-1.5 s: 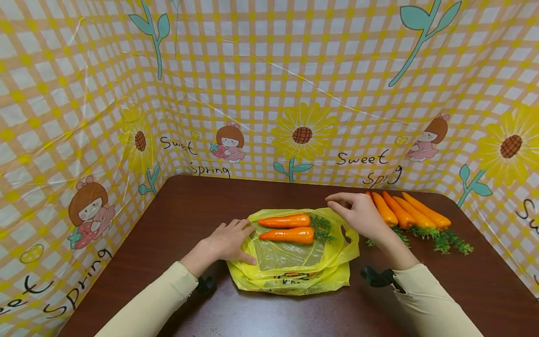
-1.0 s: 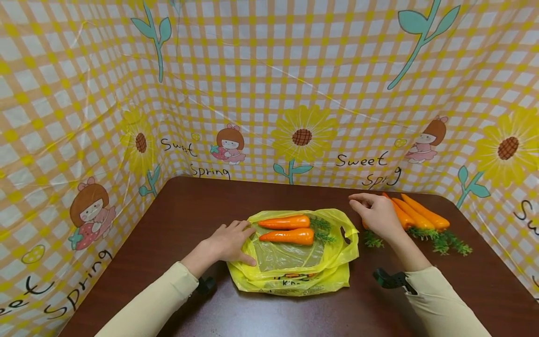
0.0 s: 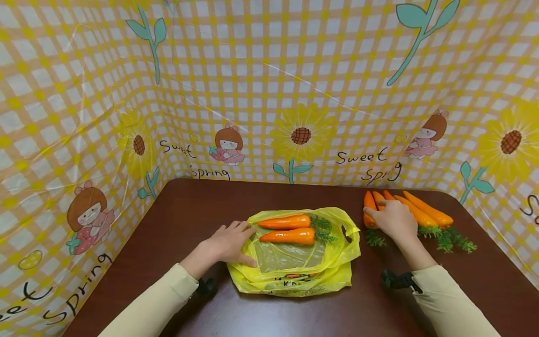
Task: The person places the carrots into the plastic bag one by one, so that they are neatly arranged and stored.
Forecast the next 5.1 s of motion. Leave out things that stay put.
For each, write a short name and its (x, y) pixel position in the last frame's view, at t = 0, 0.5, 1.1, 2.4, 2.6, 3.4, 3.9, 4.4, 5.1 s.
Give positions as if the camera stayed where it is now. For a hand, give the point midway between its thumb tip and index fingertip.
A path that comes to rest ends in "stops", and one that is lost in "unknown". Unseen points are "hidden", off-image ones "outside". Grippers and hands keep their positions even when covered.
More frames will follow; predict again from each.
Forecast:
orange carrot with green leaves: (370, 211) (369, 210) (370, 209) (360, 214) (358, 213) (344, 202) (337, 198) (325, 201) (304, 218)
right hand: (382, 204) (379, 215) (381, 217) (379, 228) (379, 227) (366, 218) (358, 205) (350, 207) (331, 219)

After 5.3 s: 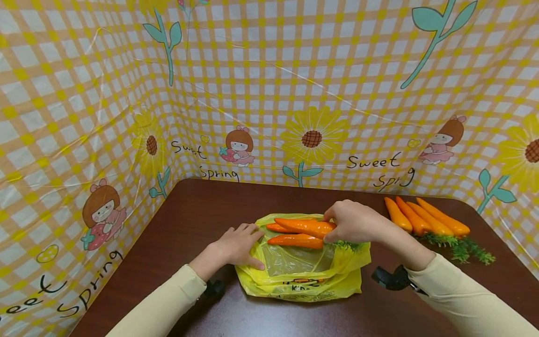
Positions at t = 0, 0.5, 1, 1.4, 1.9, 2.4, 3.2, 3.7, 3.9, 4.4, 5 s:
orange carrot with green leaves: (306, 227) (299, 241) (296, 252) (296, 255) (294, 254) (295, 253) stops
right hand: (335, 230) (333, 246) (330, 256) (326, 256) (323, 255) (322, 254) (322, 251) (333, 231) (345, 221) (374, 210) (394, 203)

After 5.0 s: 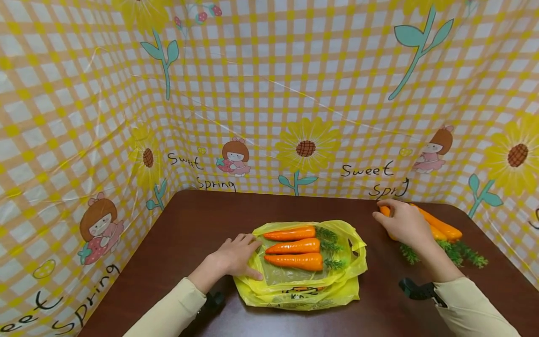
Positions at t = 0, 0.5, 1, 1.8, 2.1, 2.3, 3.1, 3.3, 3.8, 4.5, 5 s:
right hand: (387, 209) (396, 212) (401, 218) (402, 224) (402, 227) (402, 229) (402, 232) (400, 225) (398, 224) (399, 227) (402, 230)

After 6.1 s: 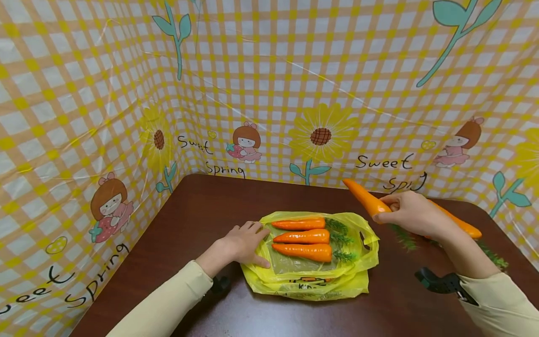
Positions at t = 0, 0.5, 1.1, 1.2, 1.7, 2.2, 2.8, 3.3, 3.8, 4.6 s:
thick orange carrot with green leaves: (370, 202) (350, 209) (326, 227) (323, 231) (311, 249) (307, 259) (305, 268) stops
right hand: (387, 210) (371, 215) (349, 232) (347, 236) (338, 249) (335, 255) (333, 263) (336, 257) (349, 234) (387, 202)

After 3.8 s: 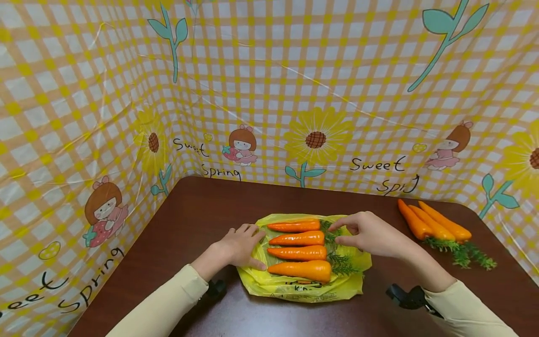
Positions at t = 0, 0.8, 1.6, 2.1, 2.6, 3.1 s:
right hand: (344, 236) (380, 204) (405, 193) (413, 195) (421, 203) (426, 210)

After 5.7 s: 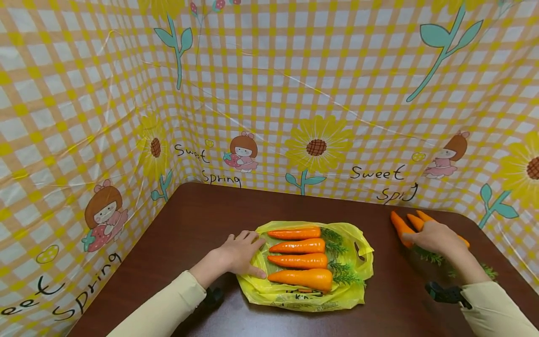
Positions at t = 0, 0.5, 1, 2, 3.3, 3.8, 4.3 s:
orange carrot with green leaves: (403, 229) (397, 224) (384, 214) (343, 214) (304, 229) (299, 233) (298, 234)
right hand: (420, 228) (422, 236) (405, 229) (370, 221) (336, 229) (330, 232) (330, 233)

